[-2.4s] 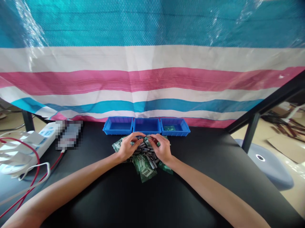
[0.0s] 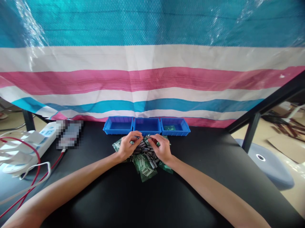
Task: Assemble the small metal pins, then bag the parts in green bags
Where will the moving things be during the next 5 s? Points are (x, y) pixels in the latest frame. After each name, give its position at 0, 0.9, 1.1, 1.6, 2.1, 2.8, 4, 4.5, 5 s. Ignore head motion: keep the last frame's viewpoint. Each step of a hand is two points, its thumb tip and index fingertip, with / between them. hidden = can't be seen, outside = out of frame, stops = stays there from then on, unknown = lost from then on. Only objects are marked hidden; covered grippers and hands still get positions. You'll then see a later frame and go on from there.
left hand: (142, 139)/(141, 135) (142, 139)/(140, 134) (142, 139)/(141, 135) (143, 141)/(143, 135) (143, 141)/(144, 136) (143, 140)/(144, 136) (142, 139)/(141, 138) (143, 140)/(144, 137) (144, 142)/(146, 138)

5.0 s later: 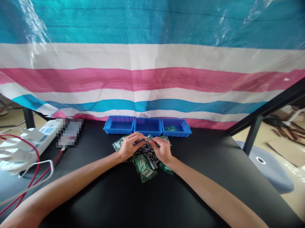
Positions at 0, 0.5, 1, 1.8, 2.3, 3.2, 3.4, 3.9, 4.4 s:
left hand: (145, 142)/(147, 139) (143, 141)/(144, 137) (142, 138)/(145, 134) (143, 140)/(144, 137) (144, 140)/(145, 137) (141, 138)/(145, 134) (142, 139)/(144, 136) stops

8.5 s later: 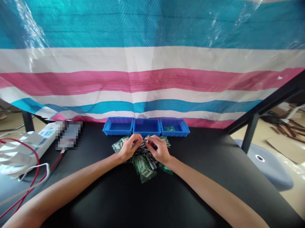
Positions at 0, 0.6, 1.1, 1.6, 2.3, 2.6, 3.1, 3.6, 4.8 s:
small metal pin assembly: (144, 141) (143, 139) (143, 136) (118, 117) hidden hidden hidden hidden hidden
left hand: (141, 141)/(141, 139) (143, 141)/(144, 137) (142, 138)/(143, 135) (122, 118)/(121, 117) (112, 121)/(111, 120) (113, 121)/(112, 119) (133, 133)/(130, 130) (133, 132)/(129, 133) (131, 134)/(127, 133)
right hand: (147, 144)/(145, 140) (148, 142)/(145, 140) (150, 140)/(145, 139) (150, 140)/(146, 140) (150, 141)/(145, 140) (150, 141)/(145, 140) (156, 131)/(152, 130) (158, 133)/(161, 127) (161, 133)/(158, 127)

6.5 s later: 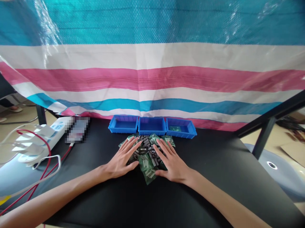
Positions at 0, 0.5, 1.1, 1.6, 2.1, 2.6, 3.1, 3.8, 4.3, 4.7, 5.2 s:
left hand: (138, 162)/(142, 142) (146, 169)/(145, 143) (147, 144)/(150, 139) (146, 137)/(149, 136) (150, 141)/(151, 140) (148, 135)/(148, 134) (144, 134)/(146, 134) (148, 137)/(149, 133) (148, 137)/(149, 136) (144, 135)/(148, 134) (147, 137)/(148, 134)
right hand: (154, 173)/(153, 146) (153, 166)/(154, 144) (151, 153)/(151, 155) (156, 137)/(155, 138) (158, 136)/(155, 137) (155, 135)/(154, 137) (155, 136)/(153, 135) (153, 139)/(150, 137) (155, 138)/(152, 138) (154, 138)/(151, 137) (153, 141)/(149, 138)

